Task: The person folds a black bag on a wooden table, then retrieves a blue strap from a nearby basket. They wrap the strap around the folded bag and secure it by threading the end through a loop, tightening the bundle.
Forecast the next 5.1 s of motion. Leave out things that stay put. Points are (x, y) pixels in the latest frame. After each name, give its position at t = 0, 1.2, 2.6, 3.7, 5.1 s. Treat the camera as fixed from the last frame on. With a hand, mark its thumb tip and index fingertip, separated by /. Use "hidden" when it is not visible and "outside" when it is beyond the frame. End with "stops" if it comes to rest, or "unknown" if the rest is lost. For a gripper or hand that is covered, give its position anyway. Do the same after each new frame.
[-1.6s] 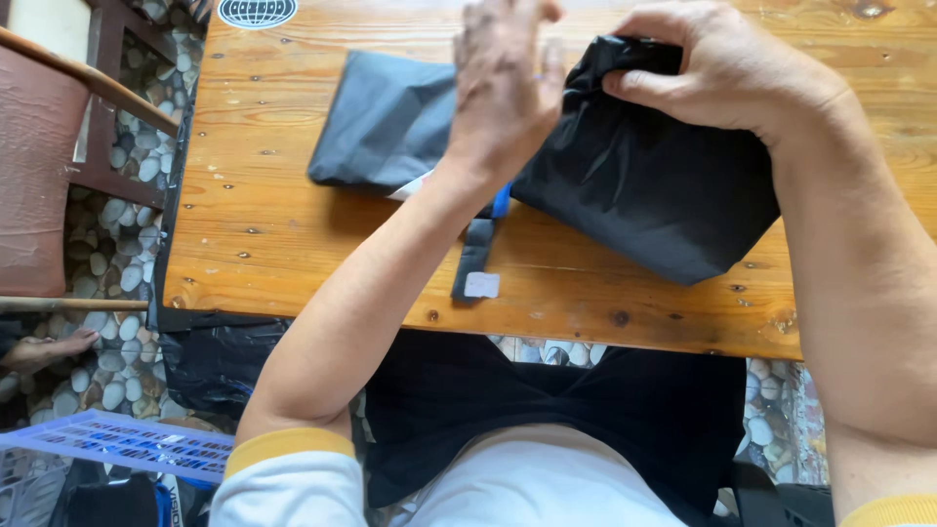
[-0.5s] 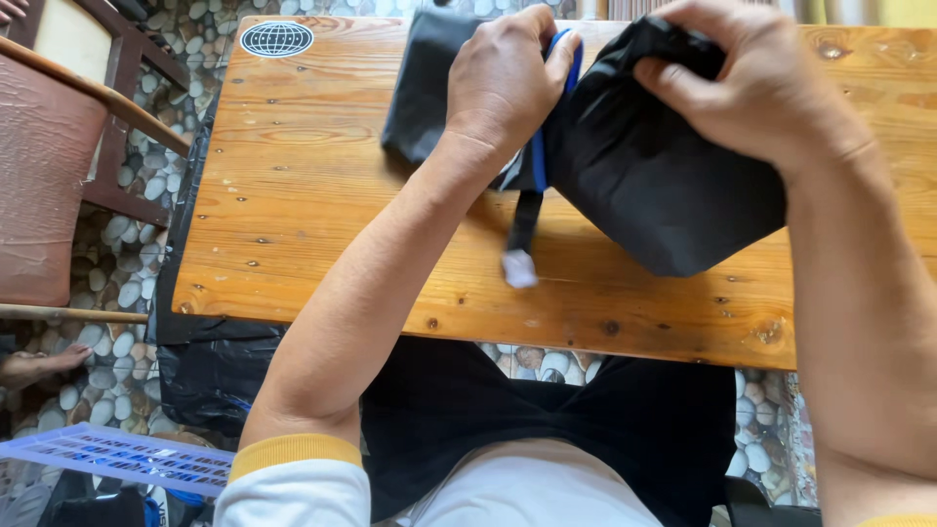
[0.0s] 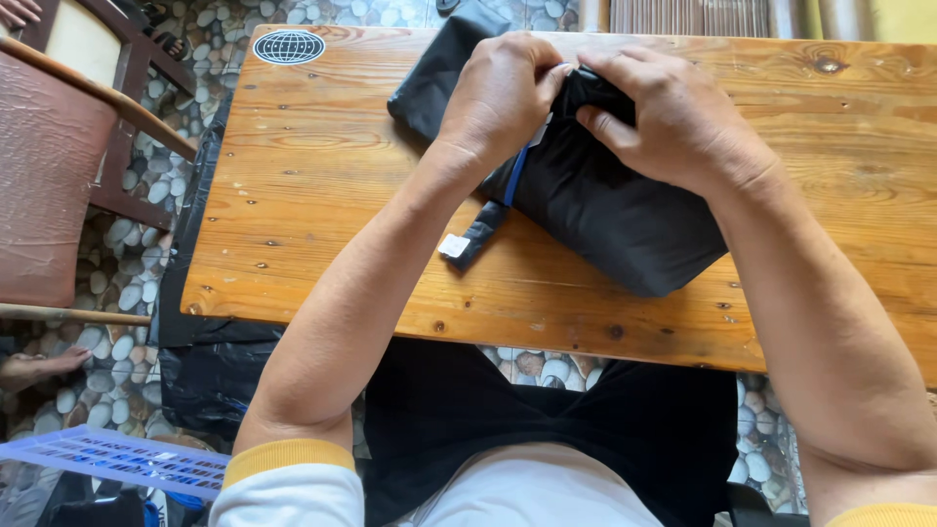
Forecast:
black VISION pouch with blue zipper: (447, 81) (587, 47) (649, 38) (636, 22) (506, 181)
folded black fabric bundle: (622, 190) (644, 185) (642, 144) (629, 158) (743, 202)
left hand: (569, 66)/(559, 82) (577, 87)/(541, 53) (590, 78)/(572, 57) (590, 78)/(590, 52) (583, 223)/(584, 209)
right hand: (585, 114)/(583, 53) (645, 72)/(659, 47) unknown

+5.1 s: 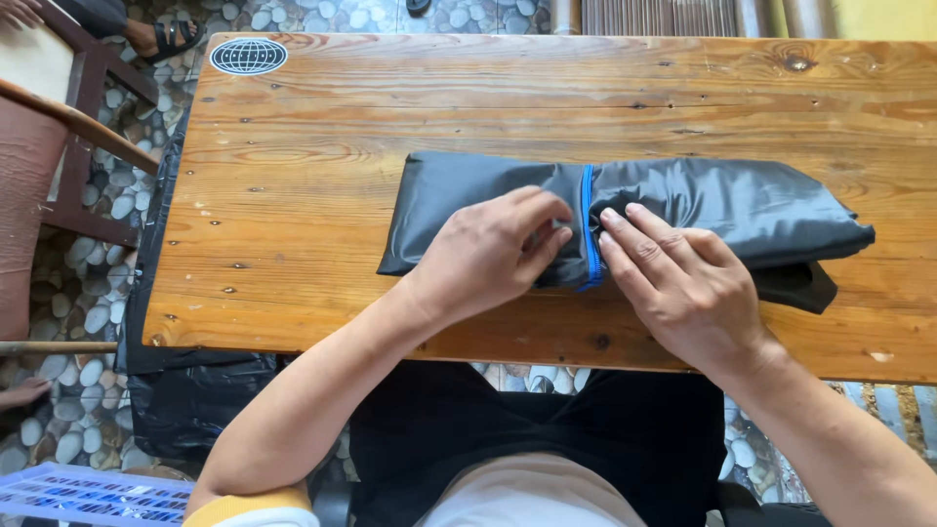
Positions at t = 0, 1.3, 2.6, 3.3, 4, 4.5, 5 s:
black VISION pouch with blue zipper: (483, 198) (476, 215) (711, 76) (705, 77) (669, 81) (681, 74) (687, 70)
folded black fabric bundle: (725, 212) (718, 217) (708, 206) (703, 219) (671, 230) (674, 226) (679, 221)
left hand: (564, 237)/(565, 222) (591, 231)/(607, 237) (633, 157)/(637, 118) (627, 161)/(612, 159) (596, 152)/(573, 145) (562, 143)/(557, 141) (569, 157)/(567, 137)
right hand: (627, 252)/(599, 240) (614, 275)/(602, 268) (790, 89)/(817, 84) (784, 90)/(812, 105) (700, 160)/(738, 100) (712, 150)/(747, 112) (720, 143)/(750, 115)

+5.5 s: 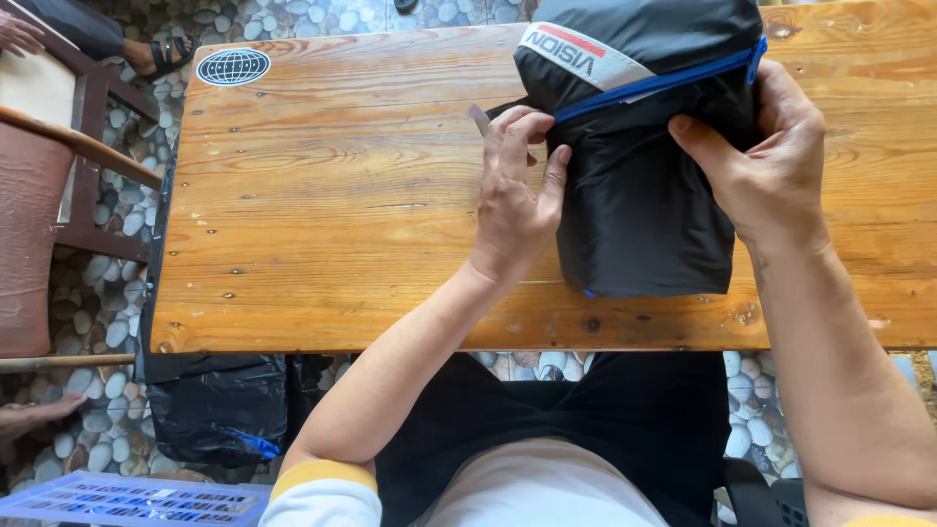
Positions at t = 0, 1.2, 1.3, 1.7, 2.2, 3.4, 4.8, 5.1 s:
black VISION pouch with blue zipper: (641, 47) (578, 49) (577, 48) (582, 45) (559, 30) (475, 80) (455, 219) (475, 232)
folded black fabric bundle: (644, 198) (615, 202) (614, 197) (629, 196) (658, 206) (697, 194) (675, 179) (688, 186)
left hand: (562, 152)/(554, 125) (540, 125)/(527, 104) (545, 130)/(526, 101) (541, 135)/(517, 125) (605, 90)/(601, 62) (551, 165)/(545, 151) (530, 169)/(560, 163) (550, 200)/(549, 199)
right hand: (676, 116)/(707, 93) (614, 163)/(655, 60) (612, 158)/(640, 79) (629, 140)/(653, 87) (632, 146)/(642, 83) (631, 135)/(612, 67) (612, 208)/(574, 197) (618, 231)/(581, 222)

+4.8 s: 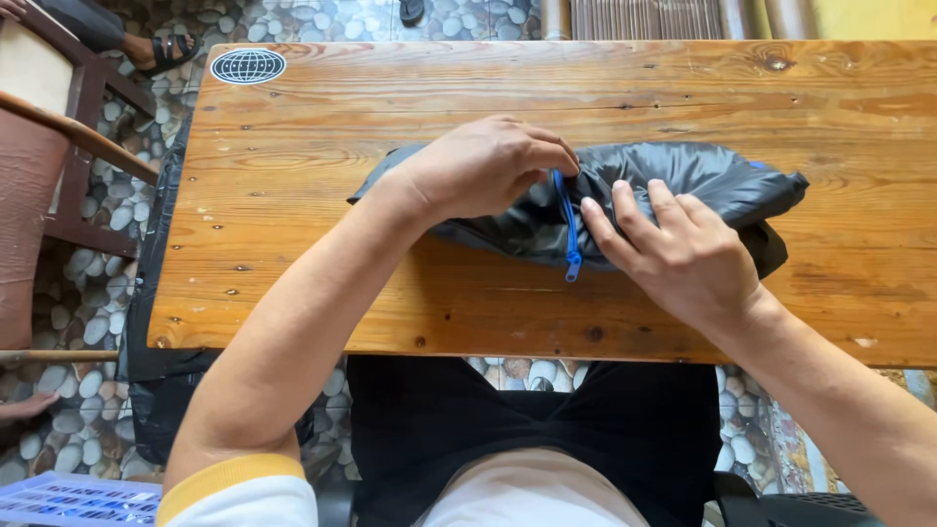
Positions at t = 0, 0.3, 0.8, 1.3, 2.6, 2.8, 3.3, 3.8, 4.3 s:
black VISION pouch with blue zipper: (468, 220) (488, 234) (487, 244) (676, 83) (696, 45) (708, 37) (698, 46) (681, 58) (677, 55)
folded black fabric bundle: (688, 190) (699, 197) (694, 197) (715, 212) (662, 205) (672, 193) (671, 201) (654, 208) (647, 203)
left hand: (545, 174)/(574, 170) (563, 205)/(562, 205) (586, 214)/(591, 210) unknown
right hand: (625, 216)/(589, 203) (630, 238)/(594, 228) (626, 250)/(593, 239) (728, 167)/(777, 123) (701, 152)/(714, 119) (708, 150)/(707, 116) (705, 155)/(704, 128) (683, 159)/(699, 133) (675, 155)/(689, 136)

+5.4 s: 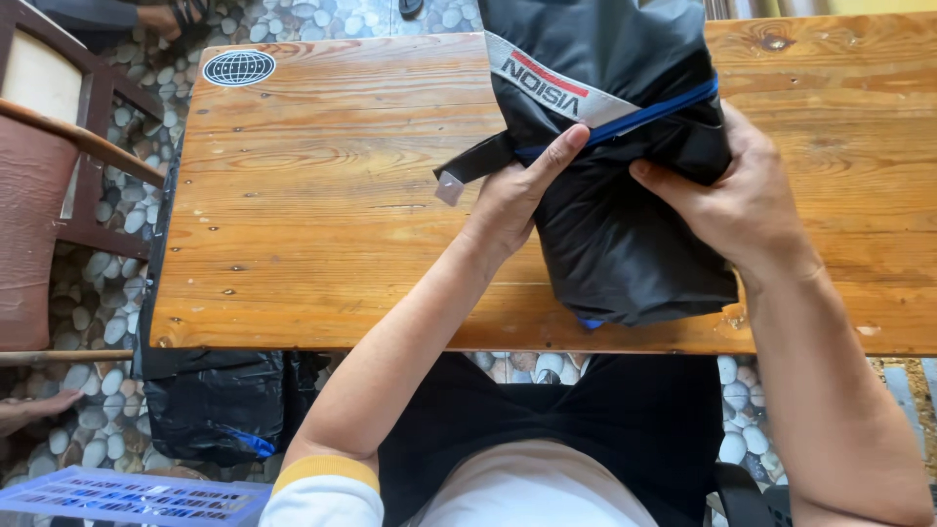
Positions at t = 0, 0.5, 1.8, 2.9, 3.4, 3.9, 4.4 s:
black VISION pouch with blue zipper: (597, 62) (586, 58) (485, 80) (507, 60) (637, 65) (616, 61) (630, 61)
folded black fabric bundle: (632, 222) (679, 218) (675, 239) (696, 224) (683, 209) (652, 211) (642, 208)
left hand: (579, 132)/(571, 104) (613, 152)/(602, 135) (607, 179)/(612, 131) (654, 131)/(645, 119) (608, 136)/(602, 119) (583, 115)/(571, 107) (585, 116)/(578, 106)
right hand: (633, 166)/(651, 119) (671, 156)/(691, 107) (630, 172)/(635, 126) (677, 133)/(673, 95) (712, 93)/(724, 69) (686, 143)/(696, 98) (649, 166)/(678, 122)

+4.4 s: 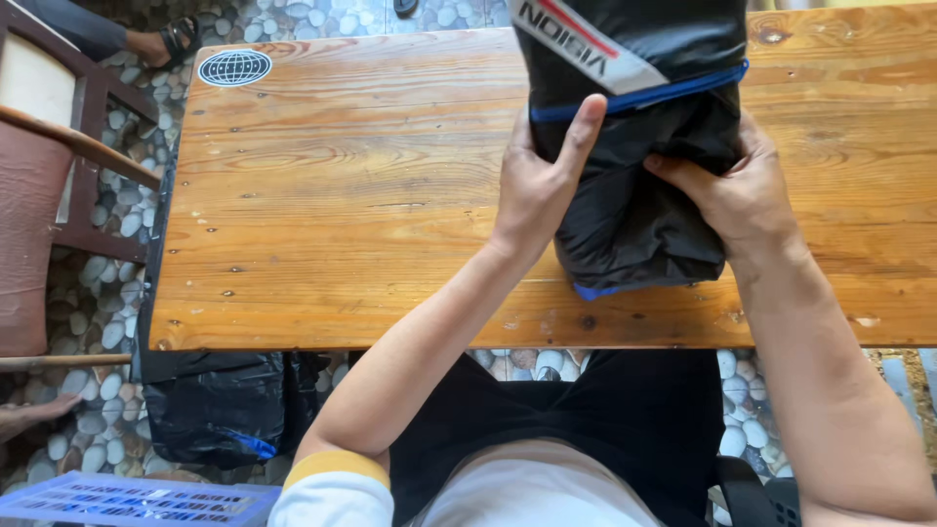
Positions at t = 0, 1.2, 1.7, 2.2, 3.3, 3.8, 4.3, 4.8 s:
black VISION pouch with blue zipper: (632, 47) (635, 35) (629, 38) (619, 46) (551, 35) (500, 66) (467, 89) (476, 64)
folded black fabric bundle: (644, 198) (640, 194) (638, 196) (635, 200) (698, 220) (695, 230) (686, 229) (694, 217)
left hand: (587, 103)/(579, 94) (564, 125)/(566, 94) (561, 128)/(557, 110) (558, 133)/(558, 128) (645, 145)/(658, 61) (620, 185)/(629, 145) (604, 197)/(592, 166) (632, 169)/(624, 75)
right hand: (651, 154)/(680, 110) (654, 159)/(668, 135) (651, 166)/(665, 142) (647, 167)/(663, 142) (689, 193)/(675, 129) (683, 203)/(655, 146) (673, 210)/(639, 139) (681, 184)/(649, 112)

